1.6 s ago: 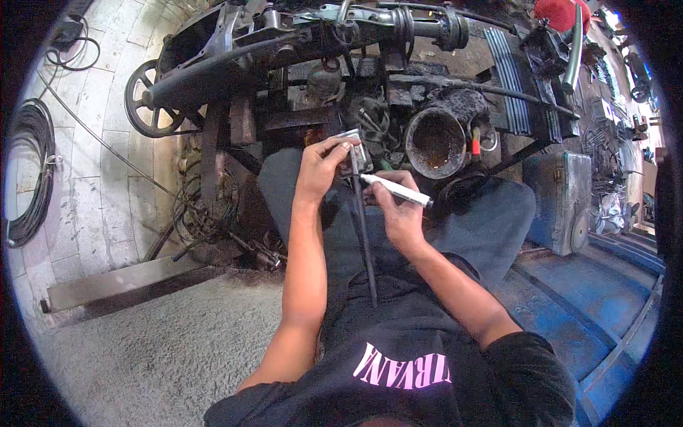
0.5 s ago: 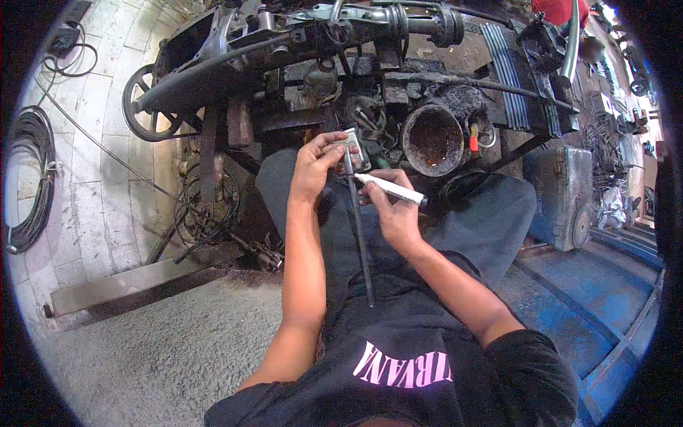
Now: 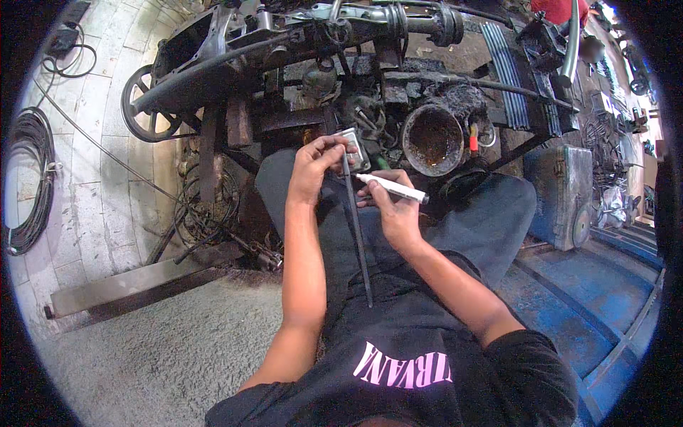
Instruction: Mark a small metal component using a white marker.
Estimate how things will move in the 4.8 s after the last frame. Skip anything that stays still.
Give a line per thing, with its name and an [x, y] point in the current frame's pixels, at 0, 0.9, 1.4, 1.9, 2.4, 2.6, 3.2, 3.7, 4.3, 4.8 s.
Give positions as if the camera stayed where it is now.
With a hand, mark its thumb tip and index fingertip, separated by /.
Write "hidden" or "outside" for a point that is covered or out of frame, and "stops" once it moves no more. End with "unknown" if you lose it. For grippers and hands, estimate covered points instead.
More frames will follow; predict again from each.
white marker pen: [394, 188] [386, 190] [394, 188] [387, 210] [410, 206] [398, 215] [397, 215] [404, 200] stops
dark steel rod: [356, 226] [356, 226] [354, 228] [353, 215] [381, 162] [378, 235] [351, 215] [362, 214] stops
left hand: [339, 147]/[346, 140] [341, 149]/[345, 140] [338, 149]/[344, 139] [333, 140]/[341, 123] [312, 152]/[334, 171] [337, 163]/[359, 181] [349, 180]/[356, 167] [345, 180]/[349, 171] [348, 178]/[350, 178] [345, 119]/[337, 111]
right hand: [372, 182]/[372, 176] [362, 187]/[364, 179] [371, 184]/[373, 176] [362, 210]/[359, 198] [368, 201]/[371, 178] [374, 212]/[370, 201] [381, 212]/[378, 199] [392, 194]/[387, 181] unknown

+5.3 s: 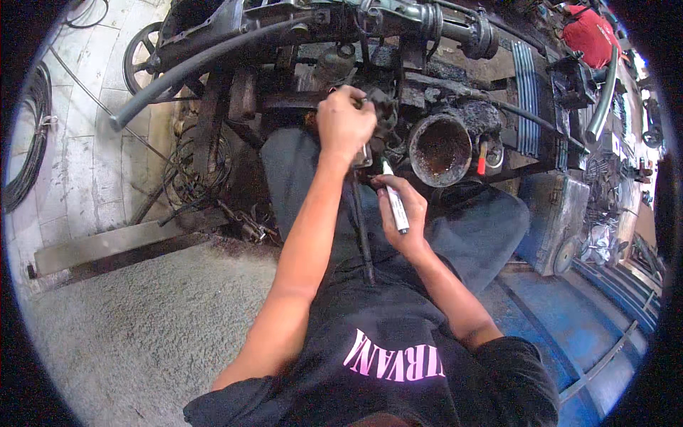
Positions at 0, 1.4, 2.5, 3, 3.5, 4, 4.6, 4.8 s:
white marker pen: [395, 200] [372, 183] [371, 182] [387, 175] [379, 178] [387, 176] stops
left hand: [371, 104]/[359, 96] [336, 127]/[340, 121] stops
right hand: [384, 192]/[381, 179] [354, 187]/[360, 161] [354, 186]/[360, 160] [366, 169]/[365, 157] [357, 169]/[360, 160] [364, 167]/[367, 159] stops

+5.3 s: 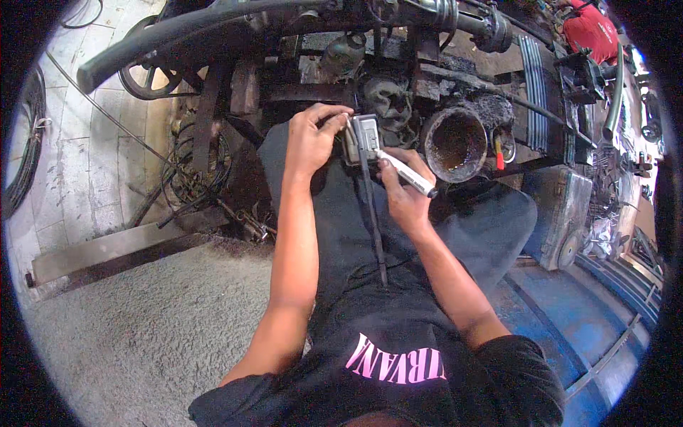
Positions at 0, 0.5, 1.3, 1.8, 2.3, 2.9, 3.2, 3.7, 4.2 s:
white marker pen: [407, 173] [415, 181] [405, 186] [396, 175] [399, 176] [396, 176] [402, 174] [406, 179] [392, 181]
left hand: [344, 117]/[347, 110] [386, 93]/[378, 86] [359, 118]/[353, 114] stops
right hand: [384, 164]/[386, 154] [393, 170]/[396, 160] [386, 170]/[390, 151] [376, 166]/[378, 155] [378, 167]/[380, 157] [378, 167]/[380, 157] [382, 165]/[381, 156] [388, 168]/[387, 155] [372, 172]/[373, 160]

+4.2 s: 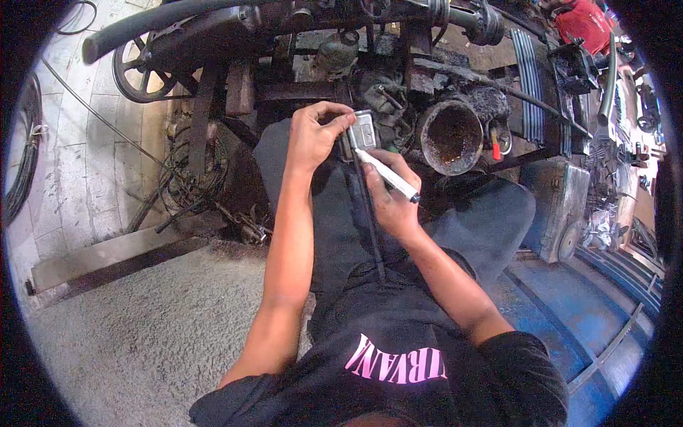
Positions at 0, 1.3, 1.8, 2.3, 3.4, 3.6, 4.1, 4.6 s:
white marker pen: [388, 175] [385, 177] [384, 177] [385, 177] [497, 206] [539, 217] [567, 208] [549, 242]
dark steel rod: [366, 200] [364, 200] [364, 200] [364, 199] [477, 183] [532, 189] [554, 182] [542, 185]
left hand: [351, 117]/[348, 113] [344, 117]/[347, 107] [343, 117]/[347, 107] [345, 115]/[348, 106] [453, 172]/[454, 155] [507, 214]/[508, 201] [541, 198]/[543, 183] [544, 189]/[546, 181]
right hand: [369, 167]/[369, 154] [364, 170]/[367, 155] [364, 170]/[367, 156] [365, 168]/[368, 155] [475, 192]/[489, 172] [528, 201]/[542, 191] [564, 194]/[573, 189] [548, 227]/[555, 221]

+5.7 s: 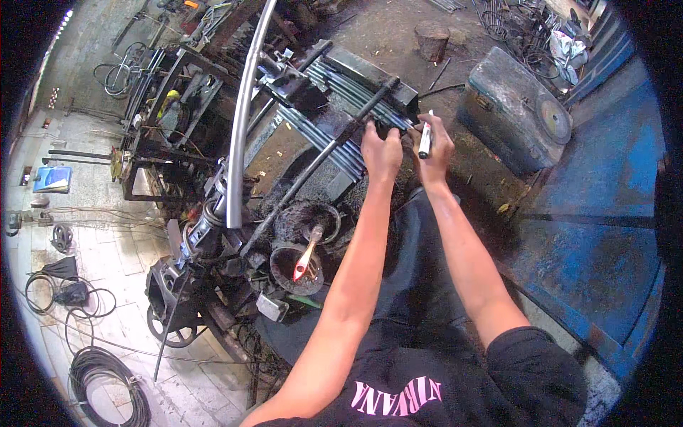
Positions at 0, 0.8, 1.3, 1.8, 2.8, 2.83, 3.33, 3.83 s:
white marker pen: [426, 137] [424, 135] [428, 134] [429, 141] [379, 174] [377, 174] [369, 182] [363, 184]
left hand: [393, 129]/[371, 122] [390, 138]/[373, 122] [387, 140]/[374, 125] [383, 140]/[368, 122] [372, 208]/[366, 196] [373, 207]/[368, 195] [372, 207]/[370, 198] [362, 206]/[376, 199]
right hand: [414, 131]/[421, 117] [413, 128]/[421, 116] [409, 124]/[418, 117] [411, 127]/[420, 125] [371, 175]/[367, 159] [370, 174]/[366, 158] [368, 177]/[354, 163] [363, 183]/[353, 172]

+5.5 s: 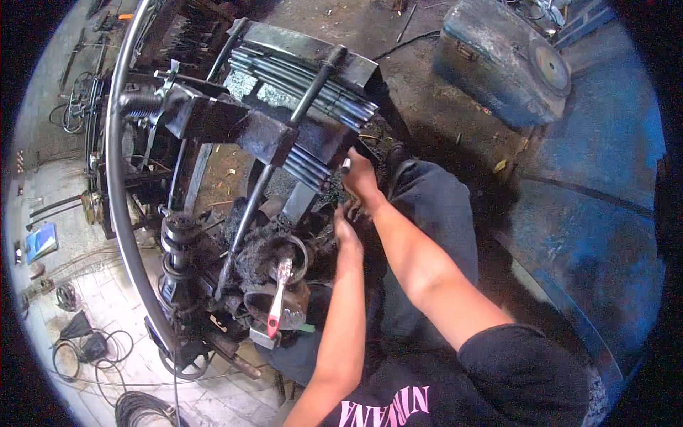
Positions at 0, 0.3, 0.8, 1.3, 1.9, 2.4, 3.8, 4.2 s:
white marker pen: [347, 163] hidden hidden hidden hidden [385, 183] [297, 334] [308, 327]
left hand: [335, 205]/[348, 200] [351, 213]/[358, 212] [283, 163]/[304, 146] [320, 214]/[331, 204] [328, 229]/[339, 226] [355, 225]/[367, 219] [315, 326]/[314, 316] [239, 320]/[241, 318]
right hand: [344, 166]/[345, 155] [347, 135]/[329, 134] [328, 149]/[314, 149] [331, 146]/[318, 147] [339, 159]/[329, 160] [379, 184]/[385, 175] [292, 335]/[283, 328] [302, 329]/[298, 322]

